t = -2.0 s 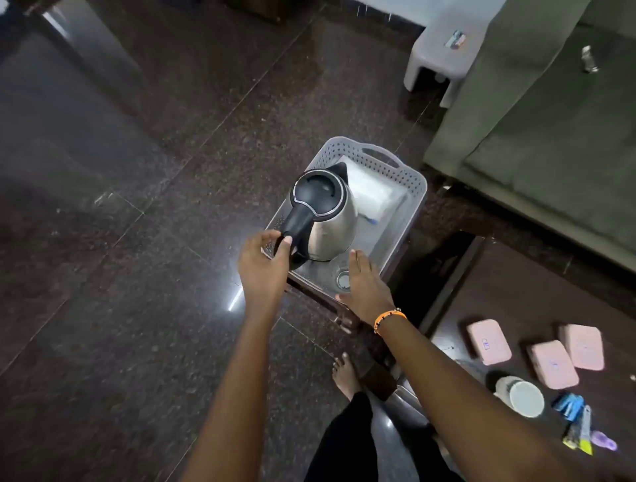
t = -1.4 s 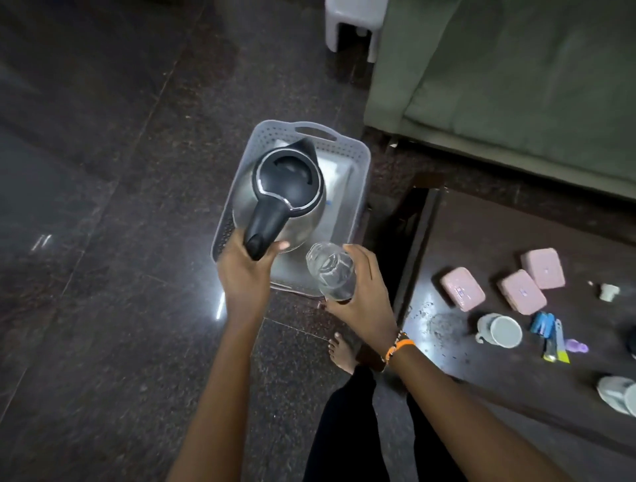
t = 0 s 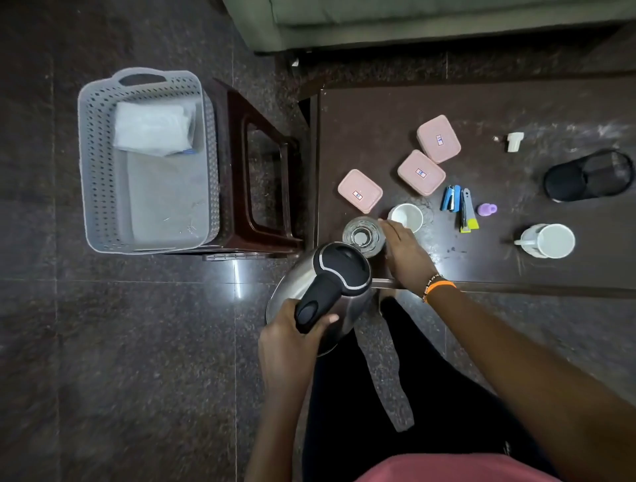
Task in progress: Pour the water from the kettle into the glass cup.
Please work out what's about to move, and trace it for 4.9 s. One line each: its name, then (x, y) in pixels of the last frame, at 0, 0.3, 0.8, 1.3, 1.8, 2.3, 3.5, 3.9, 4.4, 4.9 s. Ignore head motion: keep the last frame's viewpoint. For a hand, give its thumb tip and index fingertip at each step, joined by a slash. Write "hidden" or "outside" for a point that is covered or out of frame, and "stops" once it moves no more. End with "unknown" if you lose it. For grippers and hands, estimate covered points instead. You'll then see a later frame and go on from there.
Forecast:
steel electric kettle: (321, 294) (332, 290) (338, 290) stops
left hand: (336, 313)/(306, 315) (342, 296)/(315, 301) (349, 293)/(323, 297) (351, 288)/(325, 294) (351, 287)/(323, 291) (350, 285)/(321, 286) (349, 291)/(323, 289) (352, 288)/(326, 289) (351, 287)/(324, 286) (349, 286)/(323, 285)
right hand: (396, 253)/(382, 218) (404, 268)/(385, 231) (406, 271)/(386, 229) (403, 266)/(384, 228) (400, 260)/(379, 228) stops

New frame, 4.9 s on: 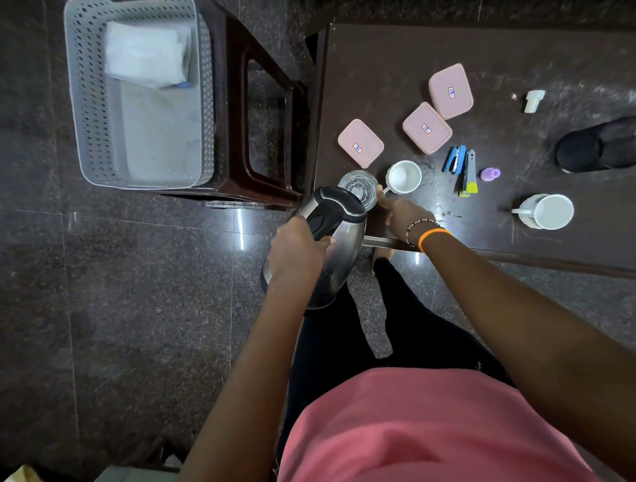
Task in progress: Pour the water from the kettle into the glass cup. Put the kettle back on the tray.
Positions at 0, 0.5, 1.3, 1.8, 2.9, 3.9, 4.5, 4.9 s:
steel electric kettle: (324, 242) (324, 242) (324, 242) (324, 242) (323, 240) (119, 133) (129, 108) (130, 130)
left hand: (334, 235)/(309, 232) (333, 234)/(310, 230) (334, 233)/(309, 228) (333, 234)/(309, 228) (323, 259)/(299, 253) (38, 200)/(8, 207) (71, 141)/(69, 155) (102, 160)/(77, 154)
right hand: (394, 218)/(374, 186) (395, 219)/(374, 186) (396, 219)/(374, 185) (398, 219)/(374, 186) (393, 220)/(376, 186) (203, 153)/(182, 136) (209, 154)/(198, 147) (269, 171)/(259, 152)

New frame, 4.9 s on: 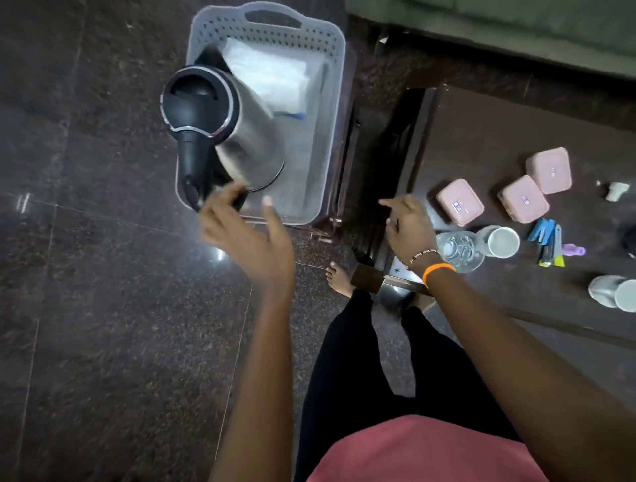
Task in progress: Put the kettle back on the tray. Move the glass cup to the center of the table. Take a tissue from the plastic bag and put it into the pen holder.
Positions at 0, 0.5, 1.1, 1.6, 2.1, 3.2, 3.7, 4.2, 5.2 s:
clear drinking glass: (459, 251) (451, 249) (591, 226) (614, 203) (614, 195) stops
zip bag of tissues: (270, 78) (270, 78) (270, 78) (270, 78) (270, 78) (270, 78) (271, 71) (402, 97) outside
left hand: (268, 198)/(243, 187) (426, 260)/(434, 245) (548, 239)/(552, 225) (595, 230)/(601, 218) (602, 232)/(607, 220) (333, 186)/(332, 172) (305, 184)/(304, 171) (374, 157)/(376, 169) outside/(635, 251)
right hand: (393, 223)/(382, 200) (452, 270)/(449, 229) (586, 247)/(608, 204) (612, 226)/(629, 184) (605, 212)/outside (350, 135)/(327, 126) (312, 123)/(299, 110) (457, 144)/(465, 131) outside

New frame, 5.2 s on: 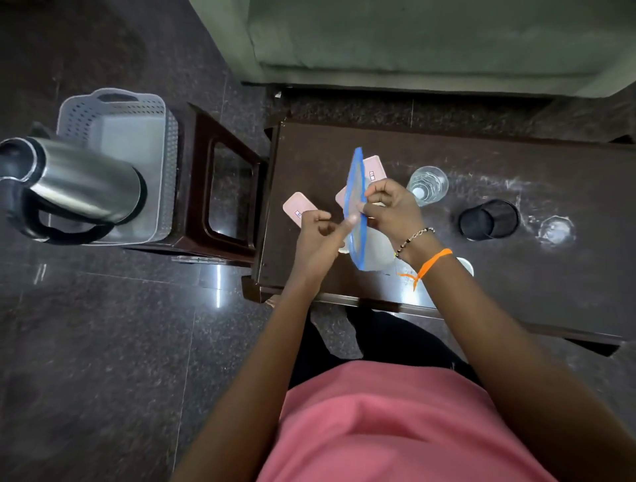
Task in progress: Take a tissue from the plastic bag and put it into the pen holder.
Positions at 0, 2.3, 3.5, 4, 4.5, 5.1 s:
zip bag of tissues: (362, 211) (400, 224) (373, 239) (360, 233) (388, 254) (424, 242)
white folded tissue: hidden hidden (393, 199) (412, 210) (412, 224) (517, 211)
left hand: (352, 217)/(335, 221) (363, 221)/(362, 224) (336, 226)/(345, 212) (356, 204)/(353, 216) (388, 204)/(390, 220) (412, 241)/(423, 211)
right hand: (361, 210)/(366, 200) (376, 219)/(374, 220) (410, 203)/(421, 190) (412, 214)/(407, 205) (408, 221)/(421, 206) (533, 215)/(532, 196)

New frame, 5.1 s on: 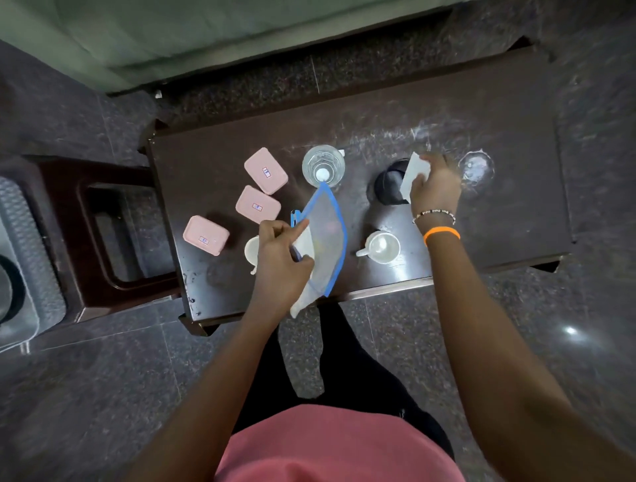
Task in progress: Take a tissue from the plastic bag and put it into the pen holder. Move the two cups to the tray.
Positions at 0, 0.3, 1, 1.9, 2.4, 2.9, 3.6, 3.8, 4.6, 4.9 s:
zip bag of tissues: (320, 246) (322, 254) (298, 236) (303, 229) stops
white folded tissue: (413, 176) (402, 177) (404, 173) (401, 183) (402, 182) (371, 164) (357, 163) (362, 165) stops
black mesh pen holder: (395, 183) (395, 183) (395, 183) (395, 183) (397, 182) (372, 165) (361, 162) stops
left hand: (301, 255)/(304, 216) (300, 270)/(310, 228) (299, 256)/(320, 231) (343, 242)/(350, 219) (344, 234)/(349, 213) (331, 220)/(333, 201) (312, 210)/(313, 192) (308, 218)/(308, 201) (242, 281)/(248, 257) (261, 280)/(266, 259)
right hand: (428, 177)/(424, 154) (414, 172)/(409, 161) (405, 184)/(411, 163) (417, 177)/(413, 173) (407, 176)/(418, 162) (364, 183)/(381, 139) (347, 185)/(367, 139) (346, 182)/(367, 136) (308, 258)/(302, 245) (296, 271)/(299, 254)

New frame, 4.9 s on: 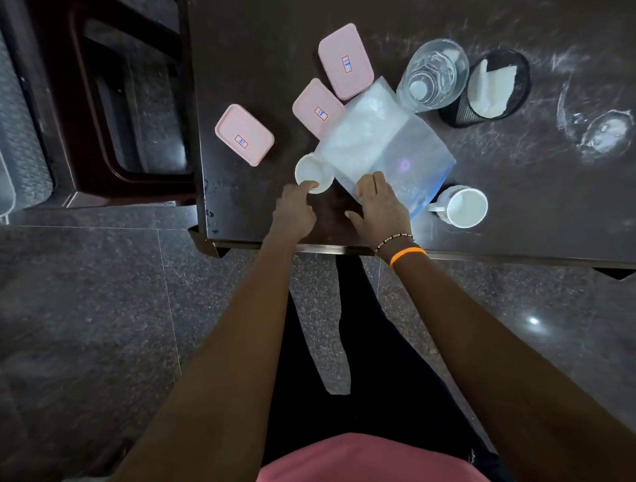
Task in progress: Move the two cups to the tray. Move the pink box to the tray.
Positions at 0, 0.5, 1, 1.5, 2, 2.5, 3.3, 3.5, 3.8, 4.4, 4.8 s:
zip bag of tissues: (386, 149) (386, 149) (386, 149) (386, 149) (386, 149) (386, 149) (386, 149) (385, 154) (440, 188) (505, 170) (501, 165)
white cup: (314, 173) (324, 220) (354, 216) (202, 188) outside outside outside outside hidden hidden hidden
white cup: (462, 206) (461, 205) (472, 211) (293, 146) outside outside outside outside hidden hidden hidden
left hand: (305, 211)/(314, 187) (313, 235)/(310, 228) (340, 237)/(338, 229) (212, 220)/(209, 210) outside outside (197, 187)/(210, 175) (268, 194)/(285, 186) (323, 196)/(343, 194) (366, 196)/(379, 194) (333, 136)/(329, 135)
right hand: (351, 211)/(361, 191) (447, 227)/(467, 209) (460, 226)/(463, 224) (285, 181)/(300, 176) outside outside (333, 186)/(320, 189) (373, 185)/(366, 183) (440, 225)/(449, 225) (459, 219)/(465, 219) (362, 115)/(358, 94)

